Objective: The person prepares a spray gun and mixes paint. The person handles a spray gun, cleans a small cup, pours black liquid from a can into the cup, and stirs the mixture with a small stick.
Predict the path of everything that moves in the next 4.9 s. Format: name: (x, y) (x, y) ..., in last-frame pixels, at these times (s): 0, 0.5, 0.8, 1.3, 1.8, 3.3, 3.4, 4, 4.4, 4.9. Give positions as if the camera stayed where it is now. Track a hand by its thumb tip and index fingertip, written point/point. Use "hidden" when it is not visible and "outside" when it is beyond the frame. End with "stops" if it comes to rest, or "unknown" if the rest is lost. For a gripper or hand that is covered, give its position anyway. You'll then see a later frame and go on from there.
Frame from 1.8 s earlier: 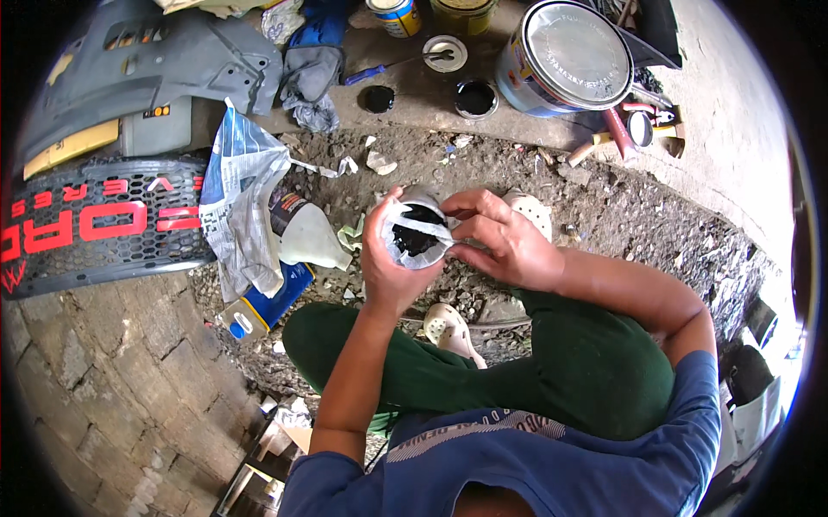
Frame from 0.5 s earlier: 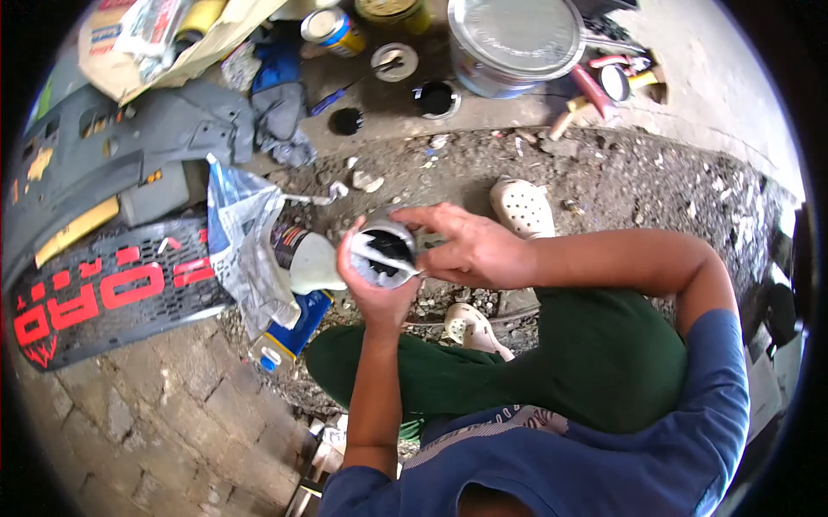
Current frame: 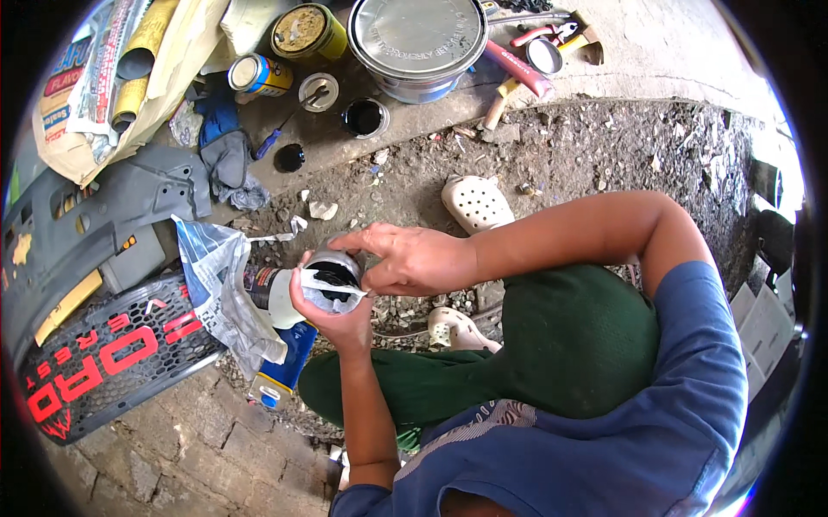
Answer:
spray gun with metal paint cup: (334, 273) (334, 273) (335, 273) (336, 271) (336, 272) (347, 257) (345, 258) (346, 257) (346, 260) (336, 266)
white paint strainer cloth: (331, 287) (332, 287) (333, 287) (334, 285) (334, 286) (349, 270) (348, 270) (348, 269) (346, 271) (333, 279)
right hand: (377, 295)/(377, 287) (380, 296)/(380, 285) (381, 296)/(381, 286) (381, 294)/(379, 285) (379, 294)/(377, 284) (392, 269)/(389, 258) (391, 274)/(389, 264) (387, 267)/(386, 253) (385, 278)/(379, 263) (400, 286)/(377, 284)

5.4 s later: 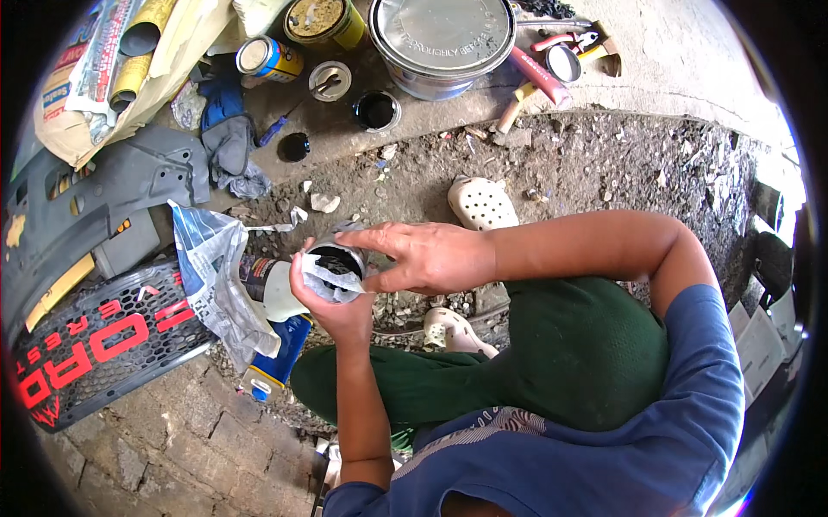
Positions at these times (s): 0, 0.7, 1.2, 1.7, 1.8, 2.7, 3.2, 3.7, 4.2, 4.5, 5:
spray gun with metal paint cup: (335, 264) (338, 236) (346, 231) (349, 232) (350, 231) (359, 199) (361, 200) (361, 210) (378, 207) (378, 210) (368, 214)
white paint strainer cloth: (331, 278) (333, 245) (341, 240) (345, 240) (346, 239) (347, 215) (351, 213) (355, 222) (356, 218) (347, 222) (350, 227)
right hand: (406, 288)/(371, 288) (410, 252)/(366, 258) (409, 242)/(370, 258) (413, 239)/(377, 256) (413, 240)/(378, 255) (406, 240)/(375, 244) (407, 235)/(376, 235) (393, 233)/(371, 227) (362, 209)/(352, 199) (353, 204)/(341, 195) (381, 214)/(337, 213)

